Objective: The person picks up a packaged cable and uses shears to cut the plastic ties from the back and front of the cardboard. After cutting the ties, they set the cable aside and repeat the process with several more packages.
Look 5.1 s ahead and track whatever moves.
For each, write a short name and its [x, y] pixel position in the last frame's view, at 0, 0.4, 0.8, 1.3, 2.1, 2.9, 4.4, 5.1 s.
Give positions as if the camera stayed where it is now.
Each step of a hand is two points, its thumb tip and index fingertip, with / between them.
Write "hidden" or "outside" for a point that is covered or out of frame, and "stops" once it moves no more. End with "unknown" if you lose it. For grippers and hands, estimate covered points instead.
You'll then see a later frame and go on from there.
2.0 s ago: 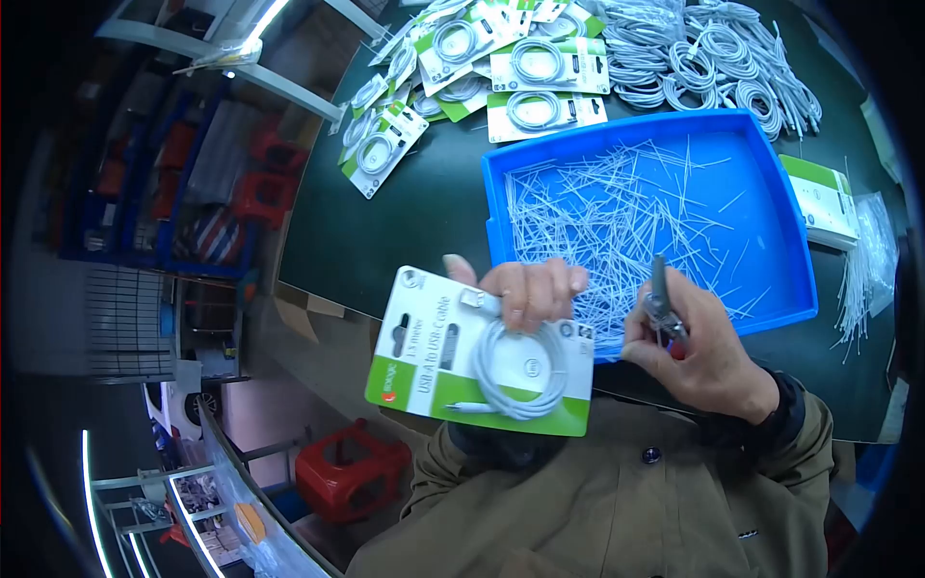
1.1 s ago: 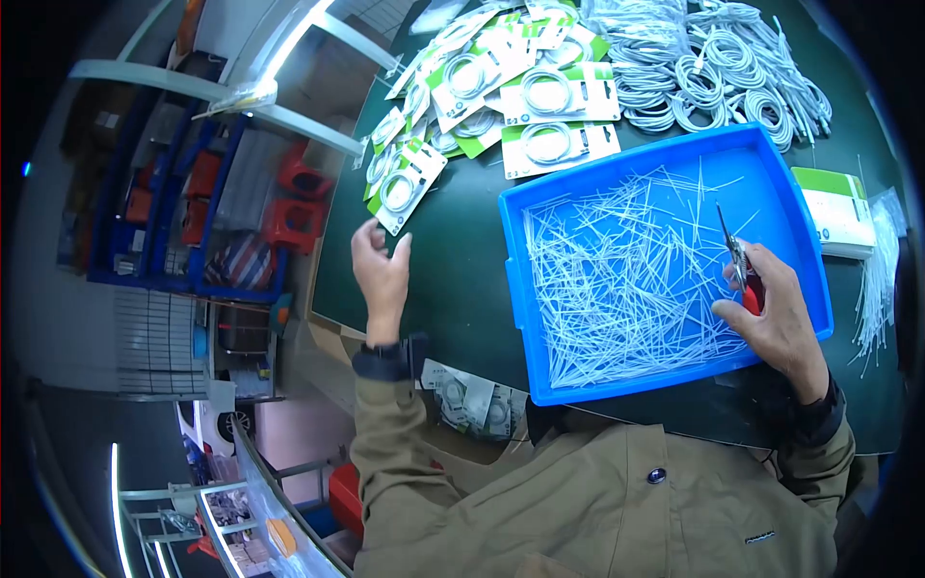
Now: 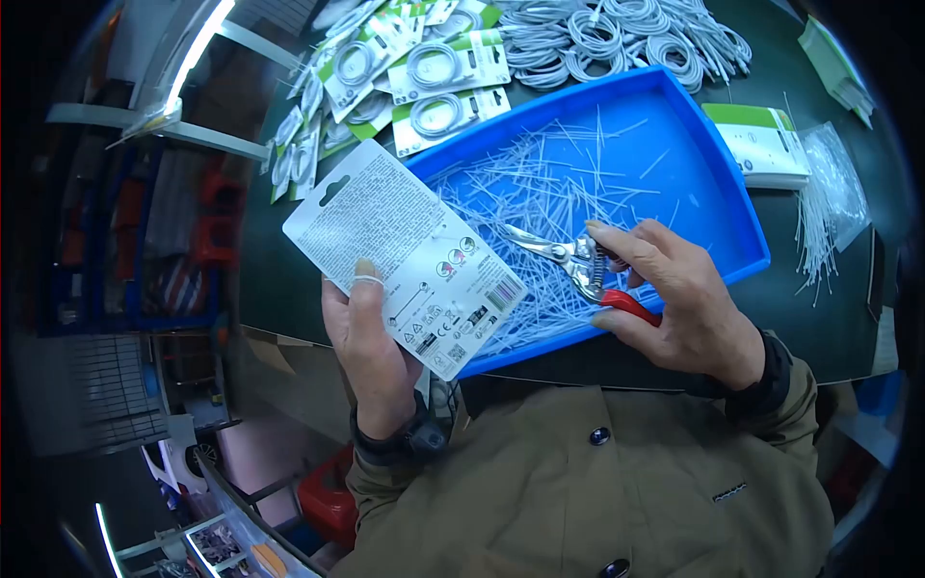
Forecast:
red-handled metal shears: [581, 263] [577, 280] [596, 287] [625, 328] [630, 320] [621, 331] [518, 368] [513, 357]
green and white carded USB cable: [406, 257] [467, 265] [509, 268] [566, 271] [544, 266] [531, 266] [354, 358] [369, 349]
left hand: [355, 265]/[360, 230] [421, 280]/[412, 236] [471, 280]/[461, 235] [523, 259]/[529, 227] [481, 255]/[505, 226] [463, 254]/[477, 222] [327, 265]/[368, 335] [336, 260]/[370, 320]
right hand: [602, 320]/[594, 228] [603, 326]/[593, 245] [615, 332]/[618, 257] [637, 371]/[640, 296] [642, 367]/[642, 294] [637, 371]/[635, 299] [575, 394]/[515, 333] [569, 384]/[507, 325]

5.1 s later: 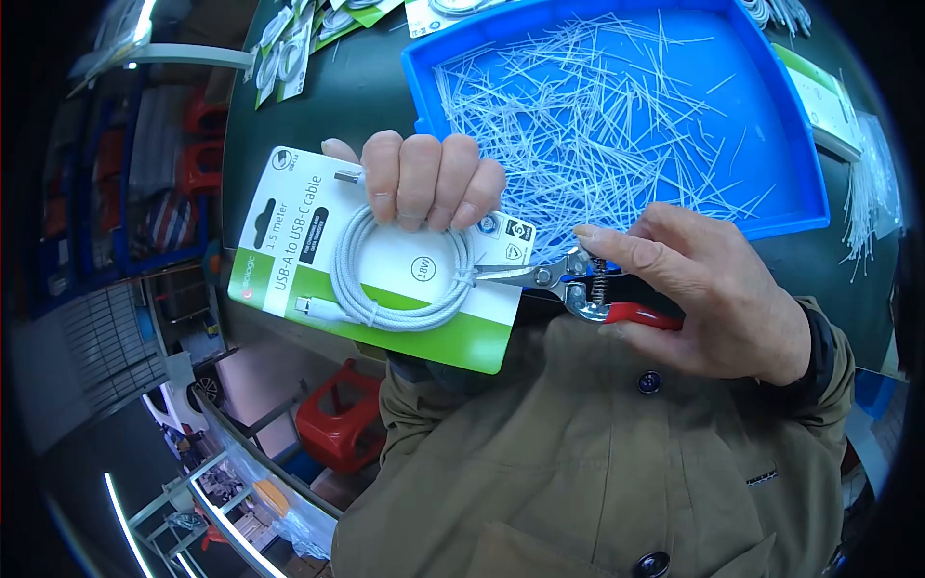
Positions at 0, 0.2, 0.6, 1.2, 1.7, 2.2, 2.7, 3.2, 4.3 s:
red-handled metal shears: [575, 277] [582, 278] [594, 279] [625, 235] [746, 145] [774, 108] [790, 121] [674, 220] [723, 126]
green and white carded USB cable: [382, 260] [386, 261] [392, 260] [476, 260] [312, 348] [348, 339] [313, 354] [349, 313] [338, 332]
left hand: [330, 139]/[379, 219] [336, 138]/[382, 218] [345, 137]/[394, 218] [449, 151]/[506, 221] [259, 312]/[299, 329] [318, 341]/[341, 332] [281, 332]/[296, 347] [278, 199]/[330, 275] [291, 340]/[313, 321]
right hand: [636, 317]/[579, 232] [642, 318]/[588, 230] [657, 305]/[604, 234] [599, 287]/[613, 223] [698, 180]/[708, 148] [737, 145]/[744, 114] [748, 150]/[748, 115] [620, 267]/[635, 208] [700, 157]/[724, 118]

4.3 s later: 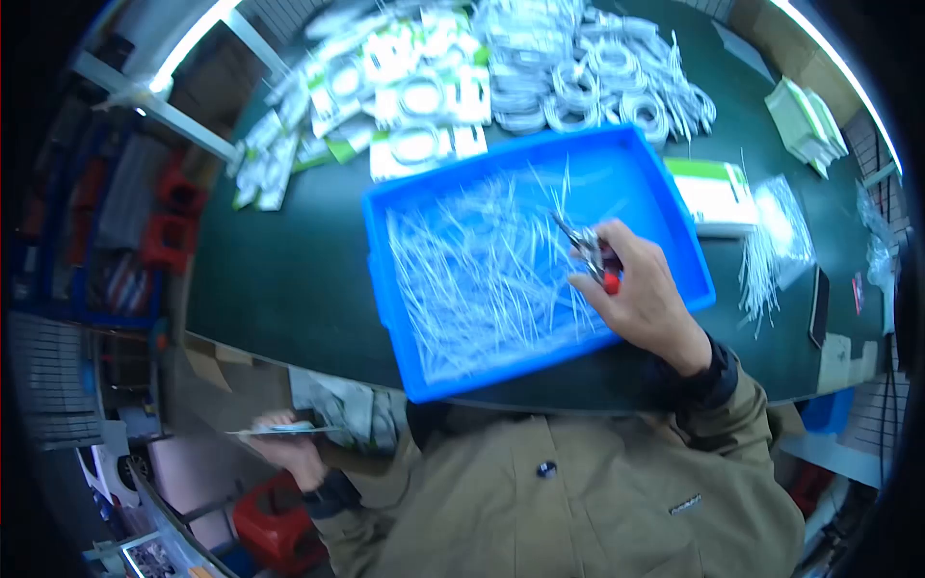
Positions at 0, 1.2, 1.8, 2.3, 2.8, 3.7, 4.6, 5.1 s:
red-handled metal shears: [591, 254] [624, 230] [620, 243] [583, 266] [544, 280] [563, 335] [576, 346] [566, 344]
green and white carded USB cable: [432, 97] [452, 96] [452, 26] [443, 251] [442, 262] [507, 283] [471, 275] [473, 276]
left hand: [242, 430]/[263, 416] [439, 125]/[447, 78] [438, 28]/[426, 19] [405, 229]/[421, 203] [410, 256]/[417, 226] [479, 266]/[496, 247] [424, 264]/[451, 237] [424, 267]/[456, 241]
right hand: [572, 282]/[592, 248] [614, 272]/[616, 215] [616, 280]/[618, 214] [591, 317]/[590, 234] [562, 325]/[557, 251] [578, 378]/[579, 306] [591, 385]/[588, 313] [585, 382]/[583, 313]

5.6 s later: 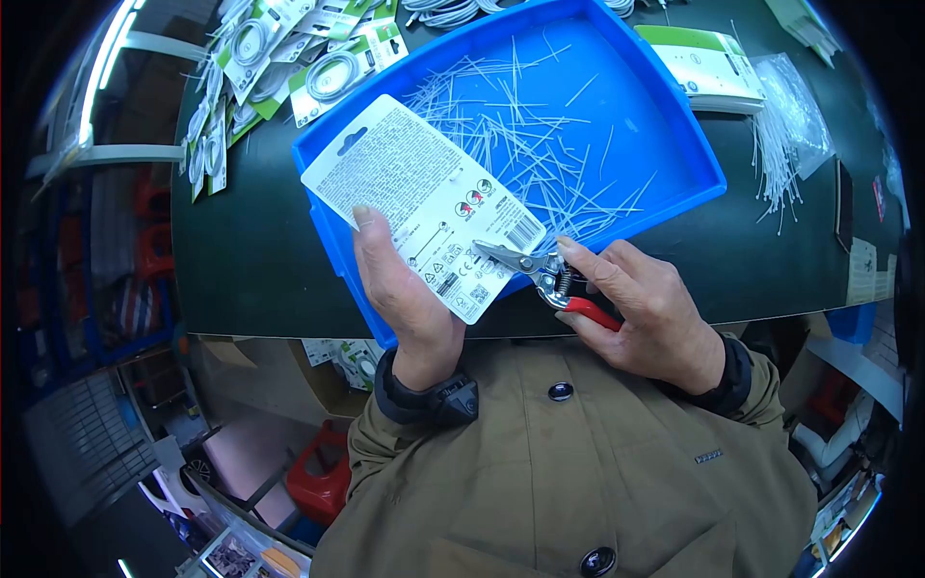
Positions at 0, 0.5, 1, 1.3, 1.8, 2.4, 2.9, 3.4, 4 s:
red-handled metal shears: [548, 275] [590, 239] [446, 333] [431, 326] [449, 321] [423, 299] [535, 223] [531, 148] [580, 113]
green and white carded USB cable: [425, 208] [337, 212] [257, 343] [260, 336] [273, 340] [345, 327] [256, 383] [271, 429] [297, 401]
left hand: [359, 211]/[394, 170] [266, 231]/[291, 193] [219, 246]/[269, 313] [226, 246]/[276, 311] [235, 252]/[293, 316] [318, 223]/[360, 289] [210, 340]/[235, 366] [249, 409]/[262, 416] [248, 412]/[263, 394]
right hand: [573, 318]/[561, 241] [603, 292]/[594, 199] [522, 356]/[430, 299] [503, 347]/[412, 294] [510, 335]/[443, 288] [442, 319]/[422, 279] [508, 266]/[522, 214] [511, 230]/[524, 203] [543, 155]/[557, 121]

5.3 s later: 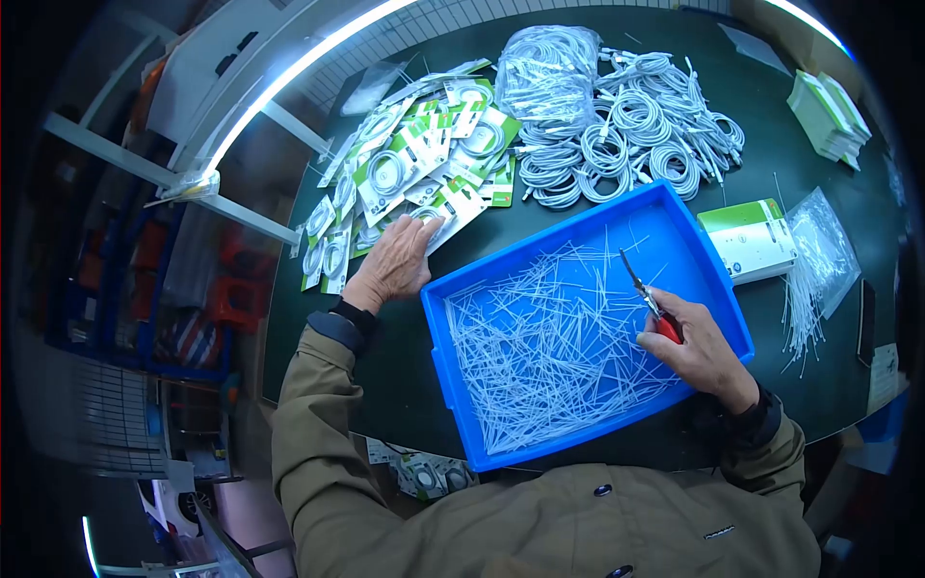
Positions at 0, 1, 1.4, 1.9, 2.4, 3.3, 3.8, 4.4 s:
red-handled metal shears: [652, 306] [567, 394] [571, 389] [613, 417] [606, 425] [615, 430] [603, 418] [603, 402]
green and white carded USB cable: [438, 218] [456, 372] [480, 382] [547, 381] [549, 379] [518, 375] [513, 365] [487, 358]
left hand: [420, 258]/[439, 218] [417, 373]/[417, 338] [459, 392]/[450, 347] [525, 382]/[526, 346] [516, 381]/[533, 352] [465, 372]/[488, 339] [460, 367]/[481, 338] [467, 366]/[465, 331]
right hand: [641, 341]/[640, 299] [589, 434]/[580, 362] [589, 424]/[581, 365] [627, 452]/[625, 395] [621, 462]/[616, 402] [635, 454]/[624, 400] [623, 444]/[614, 395] [617, 433]/[606, 376]

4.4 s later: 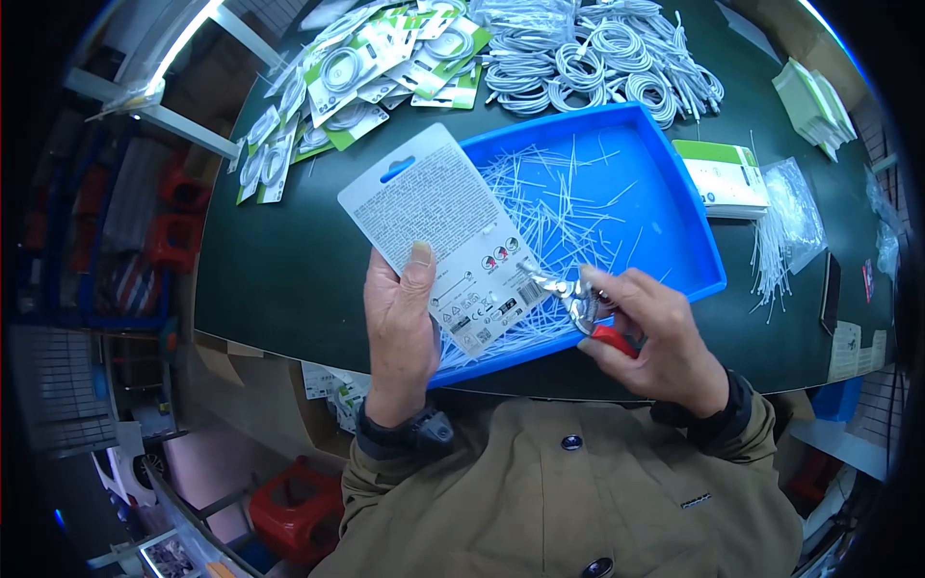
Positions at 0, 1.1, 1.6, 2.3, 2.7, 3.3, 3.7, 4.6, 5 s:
red-handled metal shears: [580, 302] [485, 314] [492, 315] [510, 256] [504, 244] [505, 246] [535, 236] [543, 366] [541, 319]
green and white carded USB cable: [444, 240] [327, 304] [339, 304] [377, 305] [377, 307] [392, 316] [367, 326] [286, 437] [294, 437]
blue plastic tray of tie clippings: [556, 238] [556, 238] [556, 238] [556, 238] [556, 238] [556, 238] [556, 238] [541, 240] [541, 217]
left hand: [419, 248]/[417, 213] [325, 208]/[350, 284] [345, 210]/[372, 292] [374, 222]/[412, 276] [366, 234]/[414, 274] [378, 229]/[421, 294] [337, 238]/[379, 309] [261, 429]/[280, 435] [270, 445]/[282, 429]
right hand: [593, 342]/[584, 270] [530, 351]/[487, 282] [540, 336]/[493, 285] [486, 316]/[497, 260] [486, 284]/[499, 248] [469, 306]/[492, 278] [492, 284]/[516, 266] [561, 349]/[556, 337] [560, 303]/[560, 293]

